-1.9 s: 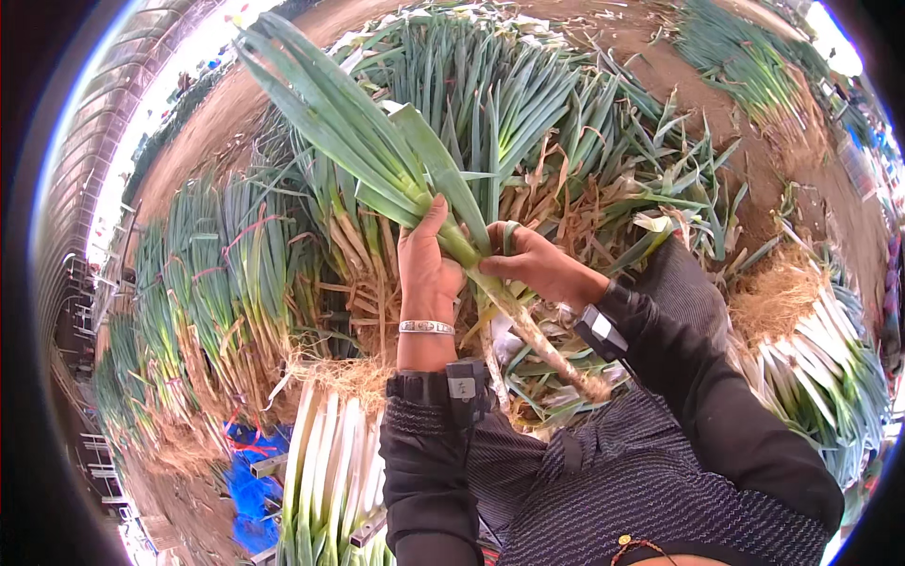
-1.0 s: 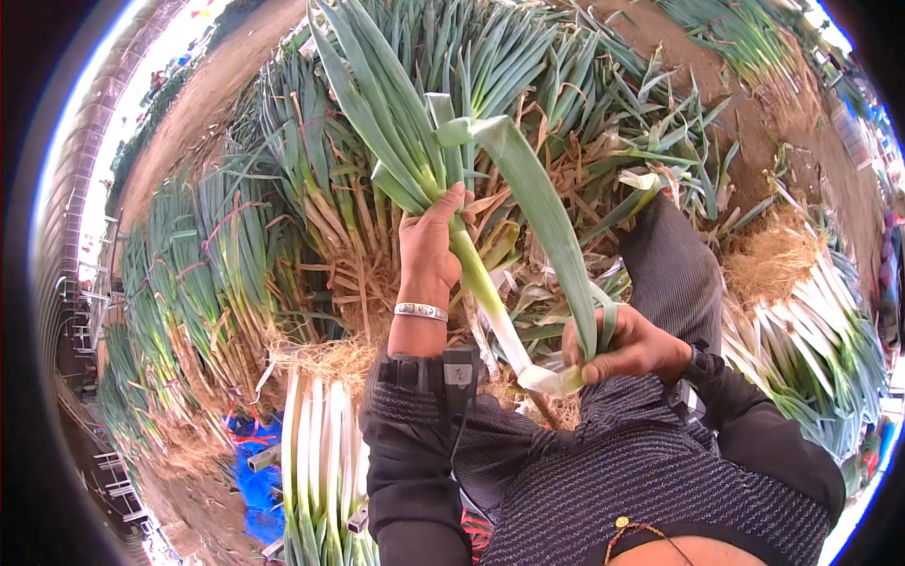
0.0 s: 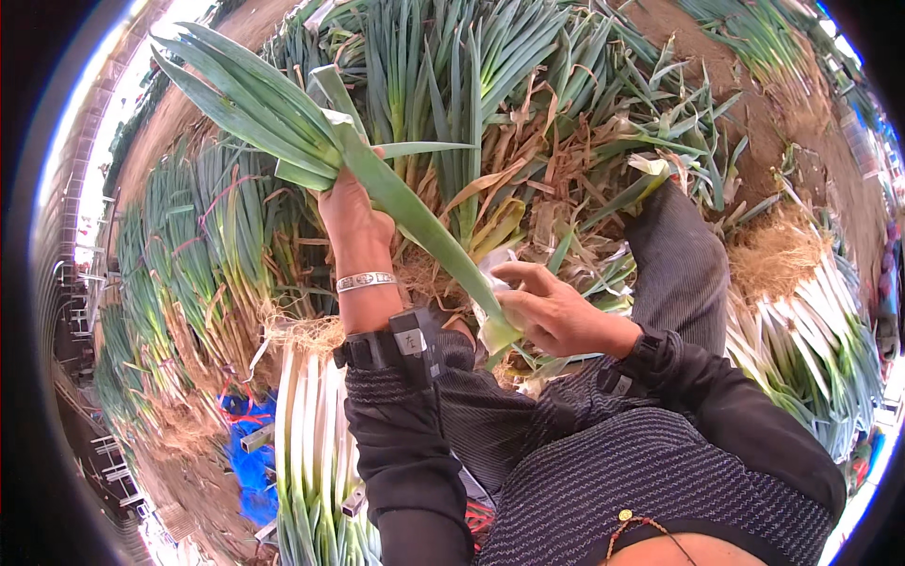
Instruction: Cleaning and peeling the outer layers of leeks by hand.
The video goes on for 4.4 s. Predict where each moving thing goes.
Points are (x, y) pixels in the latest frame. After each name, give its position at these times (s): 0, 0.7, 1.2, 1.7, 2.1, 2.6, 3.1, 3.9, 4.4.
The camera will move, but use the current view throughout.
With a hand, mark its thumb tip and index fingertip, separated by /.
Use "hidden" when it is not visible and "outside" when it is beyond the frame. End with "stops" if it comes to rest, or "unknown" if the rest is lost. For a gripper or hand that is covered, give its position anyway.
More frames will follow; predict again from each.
large leek with long white stalk: (365, 198) (360, 203) (360, 209) (322, 234) (307, 244) (297, 229) (382, 187) (438, 191) (442, 206)
long outer leek leaf with dirty sheath: (417, 219) (404, 221) (457, 175) (472, 230) (678, 259) (703, 143) hidden hidden hidden
folded green leek leaf: hidden hidden hidden hidden hidden hidden hidden (422, 90) (444, 97)
left hand: (358, 138)/(356, 140) (339, 147)/(331, 146) (327, 152)/(327, 157) (275, 182)/(283, 188) (253, 201)/(266, 206) (230, 201)/(248, 190) (280, 153)/(319, 135) (418, 137)/(416, 127) (428, 141)/(412, 127)
right hand: (525, 318)/(499, 301) (517, 340)/(489, 327) (513, 299)/(494, 297) (598, 332)/(576, 325) (706, 279)/(679, 274) (712, 125)/(720, 118) (440, 210)/(421, 162) (446, 192)/(441, 172) (450, 202)/(439, 172)

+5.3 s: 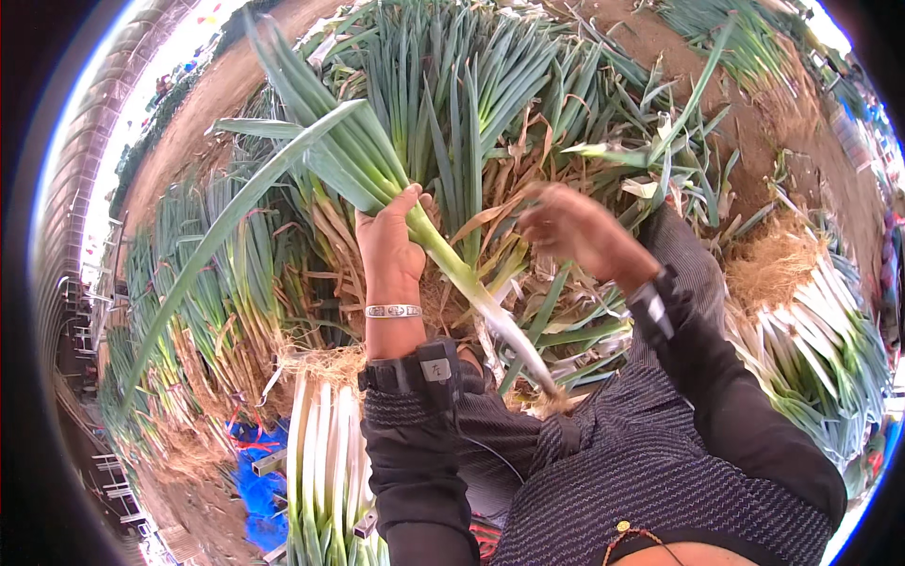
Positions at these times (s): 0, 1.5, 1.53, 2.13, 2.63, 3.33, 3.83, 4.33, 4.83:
large leek with long white stalk: (427, 235) (413, 219) (415, 216) (327, 252) (302, 274) (319, 245) (330, 235) (368, 228) (336, 244)
pale leek sheath strip: hidden (474, 289) (485, 275) (576, 352) (704, 251) (640, 204) stops
left hand: (417, 185)/(393, 175) (394, 172)/(374, 160) (391, 168)/(376, 158) (261, 204)/(275, 207) (227, 255)/(252, 255) (262, 230)/(274, 242) (294, 215)/(299, 213) (310, 191)/(316, 204) (272, 209)/(286, 227)
right hand: (554, 199)/(536, 192) (490, 289)/(498, 273) (492, 276)/(502, 260) (594, 345)/(597, 328) (776, 198)/(756, 174) (481, 236)/(465, 204) (403, 251)/(388, 198) (432, 212)/(426, 187) (529, 233)/(521, 205)

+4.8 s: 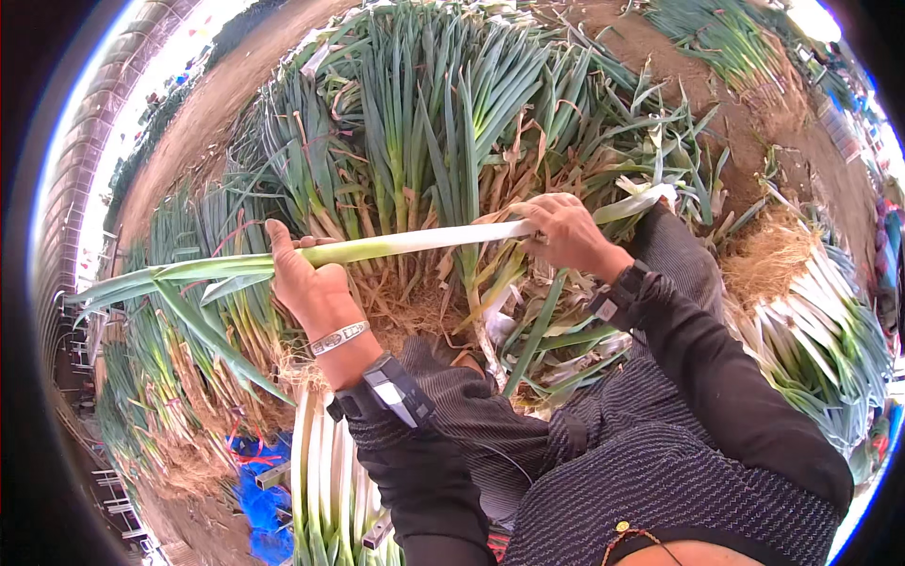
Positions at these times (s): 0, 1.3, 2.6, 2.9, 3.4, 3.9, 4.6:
large leek with long white stalk: (337, 253) (348, 243) (203, 452) (189, 542) (231, 546) (274, 528) (270, 530)
left hand: (271, 219)/(285, 238) (289, 223)/(295, 235) (171, 437)/(158, 407) outside/(161, 545) outside outside outside
right hand: (526, 238)/(517, 210) (504, 211)/(512, 202) (404, 287)/(389, 271) (313, 346)/(292, 333) (270, 410)/(259, 405) (300, 416)/(293, 417) (296, 413)/(285, 420)

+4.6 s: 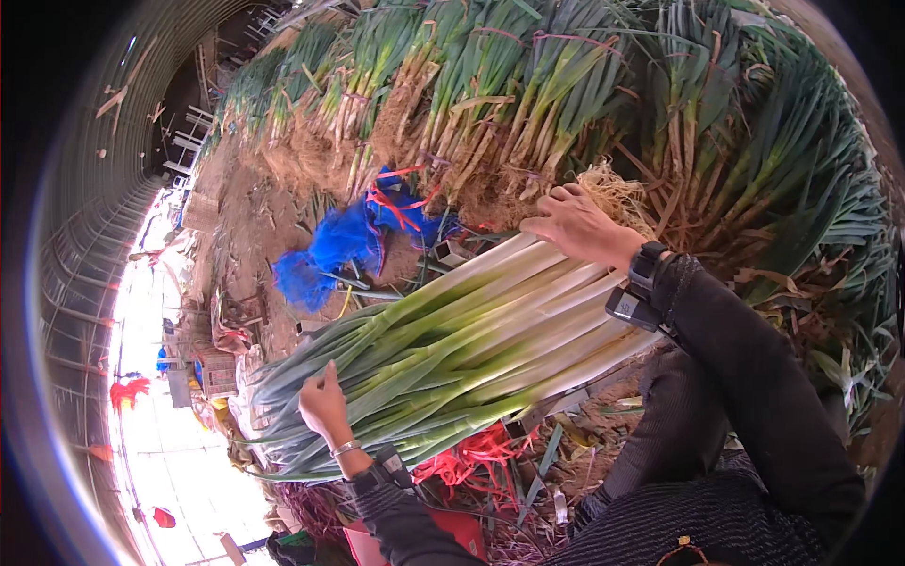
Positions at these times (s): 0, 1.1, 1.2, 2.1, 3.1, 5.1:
large leek with long white stalk: (396, 313) (463, 290) (465, 288) (603, 260) hidden hidden
leek with dirt-stained stalk: (756, 198) (756, 198) (756, 198) (756, 198) (820, 302) (869, 294)
yellow wilted leek leaf: hidden hidden hidden hidden (744, 330) (874, 393)
left hand: (332, 363)/(326, 378) (419, 312)/(412, 298) (415, 315)/(409, 300) (642, 200)/(643, 165) (832, 236)/(828, 230) (848, 232)/(837, 218)
right hand: (543, 235)/(525, 228) (555, 237)/(540, 221) (562, 233)/(548, 216) (775, 359)/(777, 357) (711, 324)/(705, 316) (833, 326)/(857, 294)

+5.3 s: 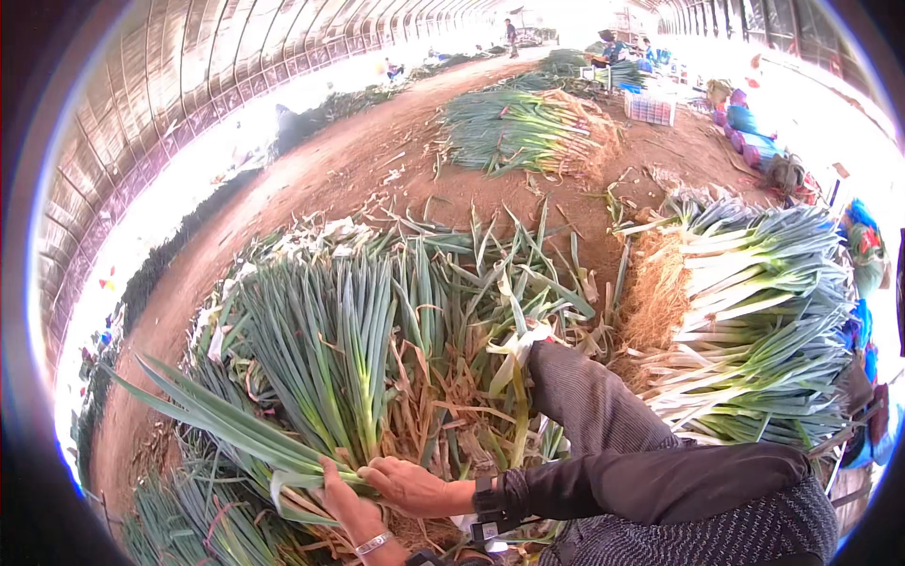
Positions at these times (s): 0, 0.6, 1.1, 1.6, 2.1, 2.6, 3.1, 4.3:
leek with dirt-stained stalk: (351, 481) (367, 479) (377, 482) (380, 487) (386, 493) (382, 502) (368, 497) (348, 485)
bent green leek leaf: hidden (311, 425) (324, 425) (331, 431) (347, 437) (425, 313) (516, 273) (516, 273)
left hand: (322, 458)/(321, 457) (333, 454)/(337, 446) (354, 457)/(351, 449) (360, 462)/(358, 453) (361, 470)/(348, 463) (360, 476)/(352, 473) (339, 468)/(327, 465) (328, 473)/(298, 463)
right hand: (379, 496)/(358, 475) (376, 485)/(366, 470) (381, 487)/(367, 466) (389, 490)/(378, 479) (413, 495)/(406, 488) (459, 389)/(451, 390) (420, 520)/(403, 502) (391, 496)/(393, 486)

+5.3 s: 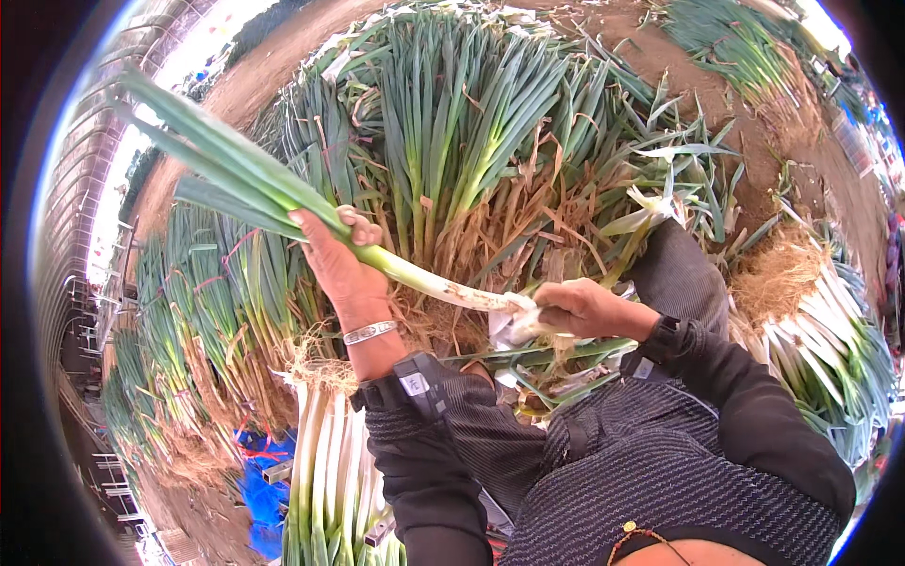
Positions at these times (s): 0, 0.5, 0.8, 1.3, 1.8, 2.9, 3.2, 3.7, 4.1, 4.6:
leek with dirt-stained stalk: (368, 253) (322, 281) (354, 257) (358, 258) (375, 246) (371, 262) (370, 261) (386, 256) (413, 255) (378, 257)
thin white leek skin: (518, 320) (623, 255) (631, 223) (631, 223) hidden hidden hidden hidden hidden hidden
left hand: (290, 217)/(320, 194) (232, 269)/(257, 225) (270, 228)/(298, 203) (274, 225)/(303, 207) (294, 208)/(329, 206) (295, 214)/(332, 222) (294, 216)/(327, 218) (306, 213)/(339, 204) (327, 203)/(356, 181) (291, 222)/(321, 205)
right hand: (543, 320)/(542, 307) (628, 229)/(634, 218) (484, 296)/(473, 272) (463, 297)/(466, 284) (475, 300)/(471, 283) (448, 302)/(448, 286) (449, 285)/(451, 274) (411, 293)/(414, 256) (425, 301)/(410, 278) (463, 291)/(446, 267)

